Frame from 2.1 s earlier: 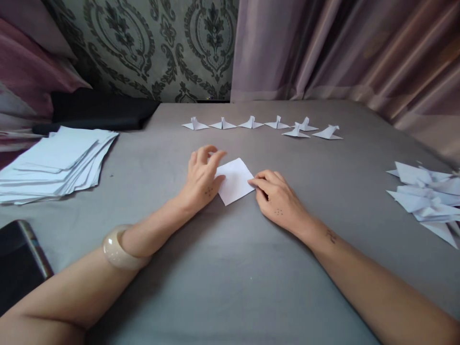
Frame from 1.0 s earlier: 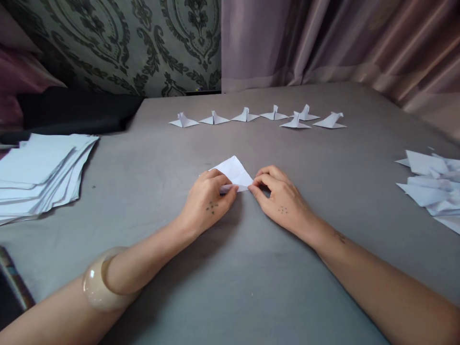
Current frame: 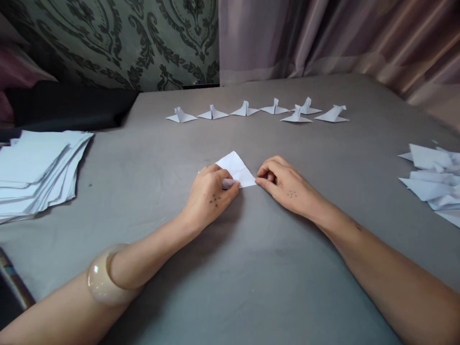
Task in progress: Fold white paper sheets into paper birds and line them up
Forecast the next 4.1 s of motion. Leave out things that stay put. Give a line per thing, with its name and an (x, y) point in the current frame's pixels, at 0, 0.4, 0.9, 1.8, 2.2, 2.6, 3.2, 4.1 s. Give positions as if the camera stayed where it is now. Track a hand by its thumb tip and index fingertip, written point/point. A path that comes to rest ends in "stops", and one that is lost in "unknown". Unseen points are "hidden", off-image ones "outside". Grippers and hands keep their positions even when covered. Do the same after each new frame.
white folded origami paper: (233, 171) (230, 172) (230, 173) (237, 170) (236, 171) (235, 170) (236, 170) (230, 157)
left hand: (237, 183)/(230, 192) (236, 184)/(231, 190) (227, 188)/(230, 190) (235, 186)/(238, 189) (234, 194)/(242, 191) (238, 198)/(242, 195) (244, 201)/(254, 187) (228, 178)/(225, 154)
right hand: (259, 181)/(259, 181) (259, 185)/(245, 187) (259, 191)/(240, 190) (258, 191)/(239, 190) (255, 181)/(259, 190) (257, 182)/(263, 188) (263, 176)/(264, 180) (258, 178)/(255, 181)

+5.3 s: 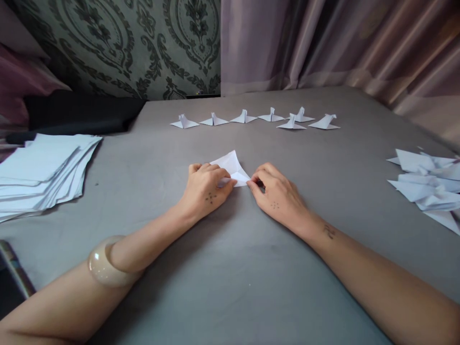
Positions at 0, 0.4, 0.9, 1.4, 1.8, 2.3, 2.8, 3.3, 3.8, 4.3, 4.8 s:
left hand: (235, 180)/(228, 184) (233, 181)/(228, 181) (228, 188)/(227, 178) (228, 177)/(226, 154) (233, 186)/(236, 186) (229, 190)/(240, 191) (241, 196)/(249, 189) (238, 197)/(239, 197) (231, 182)/(229, 165) (226, 187)/(228, 192) (235, 185)/(229, 190)
right hand: (252, 183)/(254, 187) (262, 180)/(258, 179) (257, 191)/(243, 191) (255, 191)/(240, 189) (256, 190)/(240, 188) (256, 178)/(258, 183) (261, 172)/(258, 176) (252, 180)/(252, 181) (254, 179)/(252, 180) (251, 188)/(247, 189) (248, 186)/(248, 190)

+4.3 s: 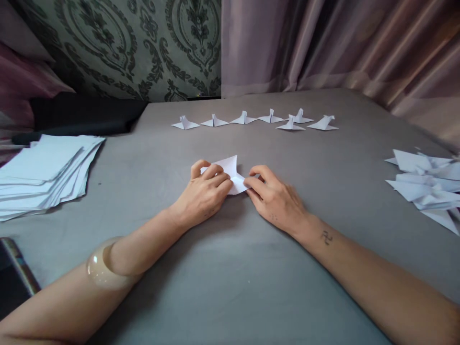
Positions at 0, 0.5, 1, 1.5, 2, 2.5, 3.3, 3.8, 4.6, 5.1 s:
left hand: (226, 186)/(228, 191) (234, 184)/(229, 189) (234, 191)/(232, 194) (234, 186)/(230, 189) (236, 187)/(229, 188) (221, 181)/(233, 170) (224, 187)/(232, 189) (224, 194)/(235, 195) (227, 191)/(246, 193) (224, 186)/(237, 186)
right hand: (251, 187)/(247, 188) (248, 185)/(247, 189) (249, 190)/(248, 192) (251, 186)/(253, 188) (255, 192)/(240, 196) (255, 195)/(242, 199) (254, 197)/(237, 196) (250, 183)/(251, 194) (260, 176)/(257, 178) (246, 187)/(249, 187)

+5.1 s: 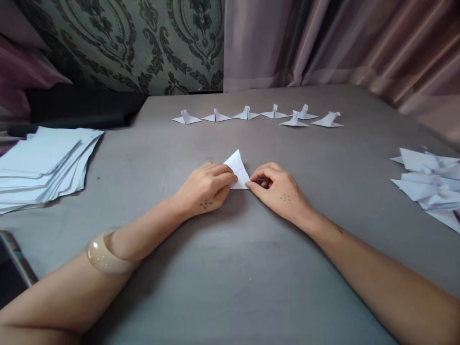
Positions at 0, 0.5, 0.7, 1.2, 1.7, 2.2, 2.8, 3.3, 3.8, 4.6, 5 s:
white folded origami paper: (237, 172) (231, 163) (231, 169) (232, 167) (234, 168) (234, 167) (236, 167) (236, 167) (237, 168) stops
left hand: (226, 182)/(239, 183) (228, 179)/(234, 182) (228, 182)/(229, 188) (234, 179)/(231, 185) (236, 179)/(232, 182) (236, 181)/(231, 179) (227, 174)/(230, 159) (232, 184)/(237, 187) (225, 188)/(240, 190) (235, 188)/(253, 187) (238, 192)/(257, 188)
right hand: (248, 184)/(251, 184) (259, 180)/(250, 184) (256, 184)/(247, 185) (253, 183)/(251, 188) (254, 182)/(254, 186) (258, 189)/(242, 194) (254, 191)/(238, 189) (257, 190)/(240, 189) (265, 180)/(254, 184) (265, 176)/(256, 178) (265, 176)/(255, 176)

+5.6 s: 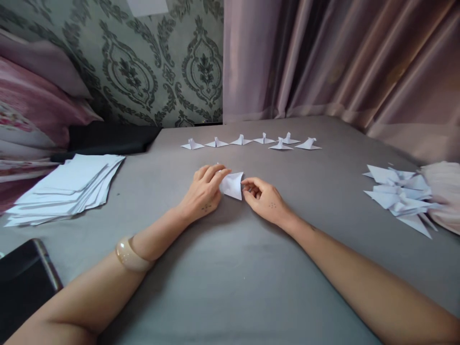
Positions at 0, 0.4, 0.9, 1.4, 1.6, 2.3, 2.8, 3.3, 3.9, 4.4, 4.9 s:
left hand: (216, 189)/(231, 173) (218, 188)/(228, 184) (224, 185)/(228, 183) (225, 189)/(229, 185) (225, 190)/(228, 186) (226, 177)/(230, 184) (230, 182)/(227, 184) (230, 182)/(229, 180) (232, 188)/(232, 185) (233, 188)/(233, 186) (230, 184)/(228, 185)
right hand: (246, 193)/(241, 185) (252, 195)/(242, 183) (250, 184)/(247, 177) (240, 192)/(239, 185) (239, 194)/(238, 186) (251, 181)/(252, 180) (249, 185)/(249, 184) (251, 184)/(249, 181) stops

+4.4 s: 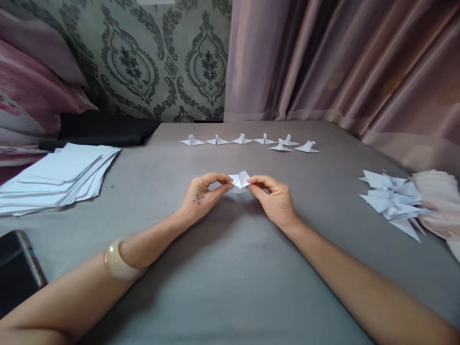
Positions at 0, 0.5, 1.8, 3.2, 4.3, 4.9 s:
white folded origami paper: (239, 181) (237, 190) (243, 190) (238, 188) (238, 193) (240, 196)
left hand: (234, 185)/(234, 183) (231, 181)/(229, 183) (242, 190)/(236, 189) (234, 186)/(231, 185) (241, 191)/(232, 181) (241, 192)/(239, 191)
right hand: (248, 185)/(247, 182) (250, 182)/(247, 180) (251, 192)/(244, 179) (246, 199)/(243, 183) (241, 191)/(239, 190) (243, 189)/(242, 184)

